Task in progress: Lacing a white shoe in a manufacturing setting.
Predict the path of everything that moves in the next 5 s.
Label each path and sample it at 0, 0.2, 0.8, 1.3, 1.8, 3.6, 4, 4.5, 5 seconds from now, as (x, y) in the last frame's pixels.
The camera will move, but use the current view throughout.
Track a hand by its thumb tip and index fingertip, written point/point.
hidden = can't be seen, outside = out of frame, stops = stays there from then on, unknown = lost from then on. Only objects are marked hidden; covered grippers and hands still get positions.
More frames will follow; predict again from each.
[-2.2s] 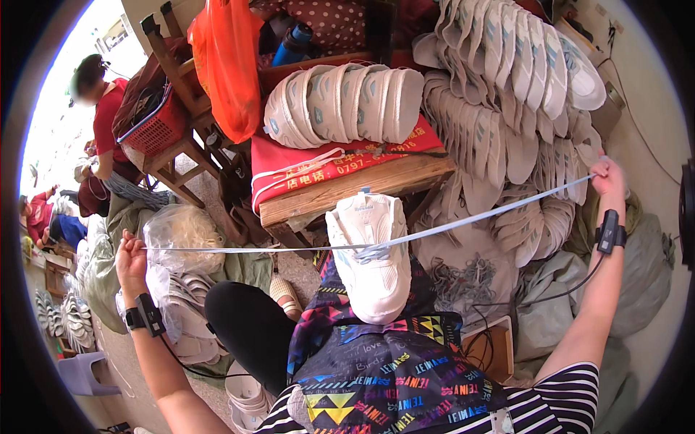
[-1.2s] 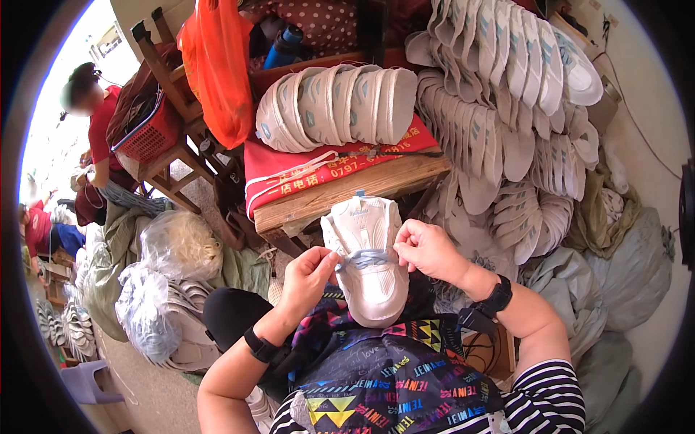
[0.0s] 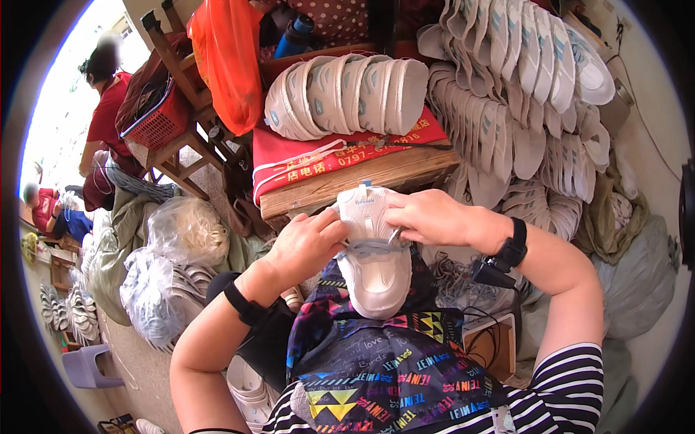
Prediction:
white shoe upper: (374, 254) (374, 255) (361, 266) (361, 266) (368, 263) (371, 255) stops
light blue shoelace: (372, 247) (372, 247) (354, 252) (376, 222) (371, 241) stops
left hand: (338, 251)/(345, 235) (348, 246)/(340, 243) (344, 162)/(356, 166) (378, 183)/(392, 204) (376, 180)/(391, 198) (315, 220)/(331, 230) (341, 243)/(348, 258) (344, 247)/(333, 248) (338, 247)/(340, 234)
right hand: (405, 237)/(395, 225) (392, 241)/(402, 234) (357, 194)/(358, 215) (448, 64)/(445, 35) (399, 240)/(398, 232) (408, 228)/(408, 245) (401, 235)/(412, 252) (406, 226)/(397, 204) (400, 235)/(403, 228)

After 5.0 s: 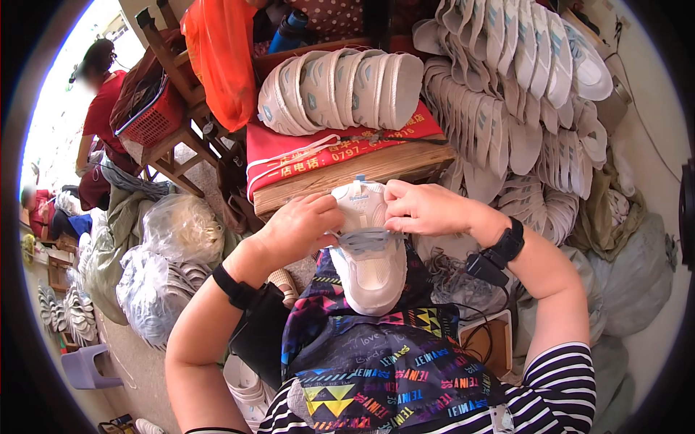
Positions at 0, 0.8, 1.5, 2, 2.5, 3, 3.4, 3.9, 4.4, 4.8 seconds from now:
white shoe upper: (368, 250) (362, 250) (356, 251) (354, 252) (357, 254) (358, 254) (366, 249) (370, 247) (368, 250) (365, 250)
light blue shoelace: (366, 239) (365, 239) (364, 241) (356, 242) (350, 242) (362, 239) (370, 239) (370, 238) (372, 236) (374, 232)
left hand: (332, 242)/(334, 230) (340, 216)/(346, 226) (346, 252)/(347, 252) (351, 279)/(354, 278) (350, 277)/(353, 275) (344, 229)/(342, 224) (356, 227)/(353, 224) (354, 229)/(353, 224) (359, 228)/(357, 225) (362, 249)/(352, 235)
right hand: (395, 230)/(398, 224) (379, 209)/(379, 203) (382, 220)/(378, 209) (374, 216)/(374, 204) (363, 222)/(354, 208) (298, 147)/(296, 140) (385, 232)/(388, 224) (382, 226)/(387, 221) (373, 222)/(381, 222) (418, 181)/(424, 179)

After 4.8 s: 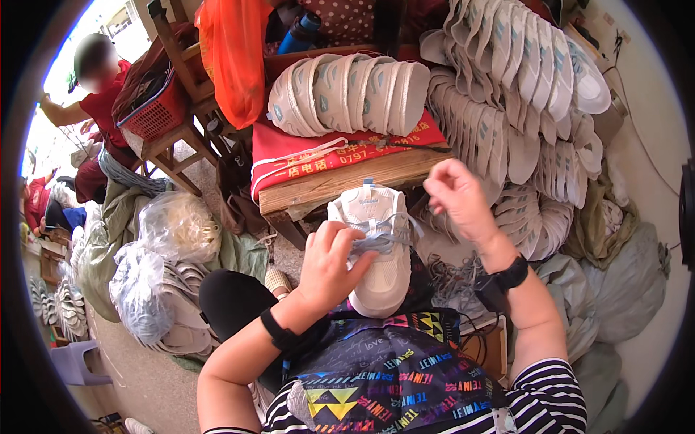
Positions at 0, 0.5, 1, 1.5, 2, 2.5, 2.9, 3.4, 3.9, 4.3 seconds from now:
left hand: (368, 252)/(359, 237) (346, 249)/(347, 242) (339, 237)/(344, 228) (349, 247)/(346, 238) (340, 222)/(340, 213) (195, 196)/(193, 196) (170, 219)/(167, 213) (187, 216)/(183, 200) (346, 229)/(343, 212) (348, 231)/(351, 222)
right hand: (424, 186)/(429, 185) (388, 232)/(392, 219) (496, 155)/(501, 159) (539, 151)/(543, 152) (393, 243)/(399, 232) (401, 253)/(404, 242) (408, 233)/(411, 224) (408, 231)/(410, 222) (402, 227)/(399, 222) (386, 217)/(389, 212)

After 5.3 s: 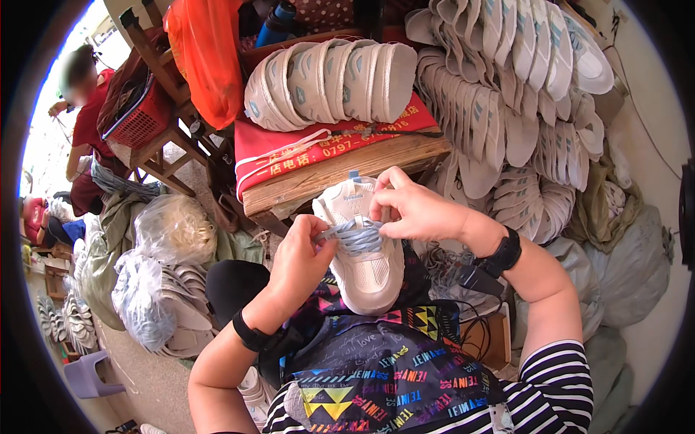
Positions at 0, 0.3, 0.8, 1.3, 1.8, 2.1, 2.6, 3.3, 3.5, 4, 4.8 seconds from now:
left hand: (334, 242)/(319, 231) (333, 234)/(323, 233) (332, 217)/(335, 199) (310, 218)/(303, 235) (293, 220)/(287, 214) (330, 234)/(326, 212) (343, 234)/(336, 226) (334, 234)/(326, 230) (316, 227)/(312, 224) (255, 235)/(256, 230) (178, 247)/(174, 233)
right hand: (384, 229)/(382, 220) (375, 223)/(380, 218) (370, 227)/(376, 220) (368, 224)/(376, 219) (375, 215)/(380, 207) (362, 228)/(368, 223) (367, 224)/(372, 215) (379, 222)/(383, 214) (383, 219)/(387, 216) (420, 211)/(416, 208) (489, 202)/(486, 189)

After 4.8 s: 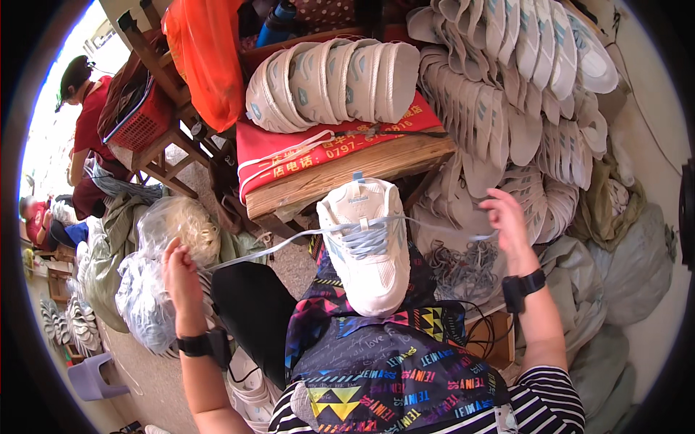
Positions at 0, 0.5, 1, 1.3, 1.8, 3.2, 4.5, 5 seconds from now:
light blue shoelace: (364, 234) (362, 237) (365, 238) (363, 238) (359, 237) (359, 240) (351, 256) (359, 235)
left hand: (180, 250)/(177, 237) (303, 222)/(305, 212) (328, 234)/(320, 212) (326, 240)/(320, 223) (305, 229)/(309, 218) (336, 235)/(330, 213) (346, 195)/(372, 188) (245, 173)/(260, 178)
right hand: (493, 202)/(489, 188) (395, 220)/(397, 221) (398, 221)/(387, 199) (402, 218)/(390, 203) (390, 218)/(390, 210) (348, 222)/(340, 218) (355, 206)/(325, 217) (490, 93)/(472, 72)

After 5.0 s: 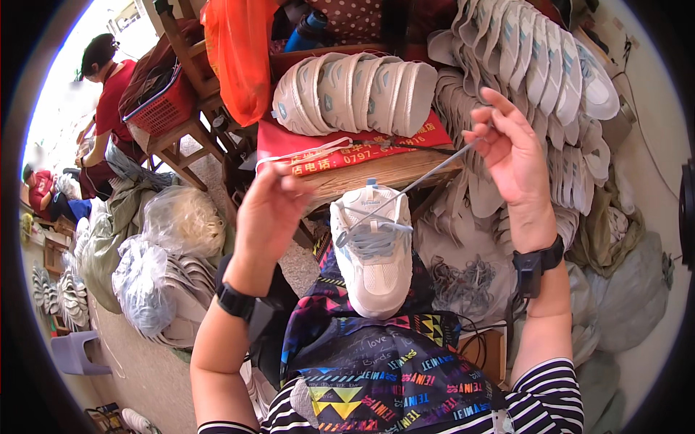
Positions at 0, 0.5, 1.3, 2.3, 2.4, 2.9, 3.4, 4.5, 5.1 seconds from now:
left hand: (270, 164)/(285, 171) (236, 188)/(251, 188) (334, 230)/(338, 247) (338, 231)/(340, 220) (343, 232)/(342, 224) (380, 169)/(389, 171) (362, 161)/(367, 167) (314, 220)/(309, 218) (304, 204)/(299, 205)
right hand: (501, 115)/(487, 95) (444, 181)/(439, 179) (408, 223)/(409, 215) (402, 225)/(403, 216) (397, 222)/(399, 218) (389, 143)/(386, 150) (359, 206)/(352, 216) (443, 164)/(429, 168) (414, 214)/(418, 215)

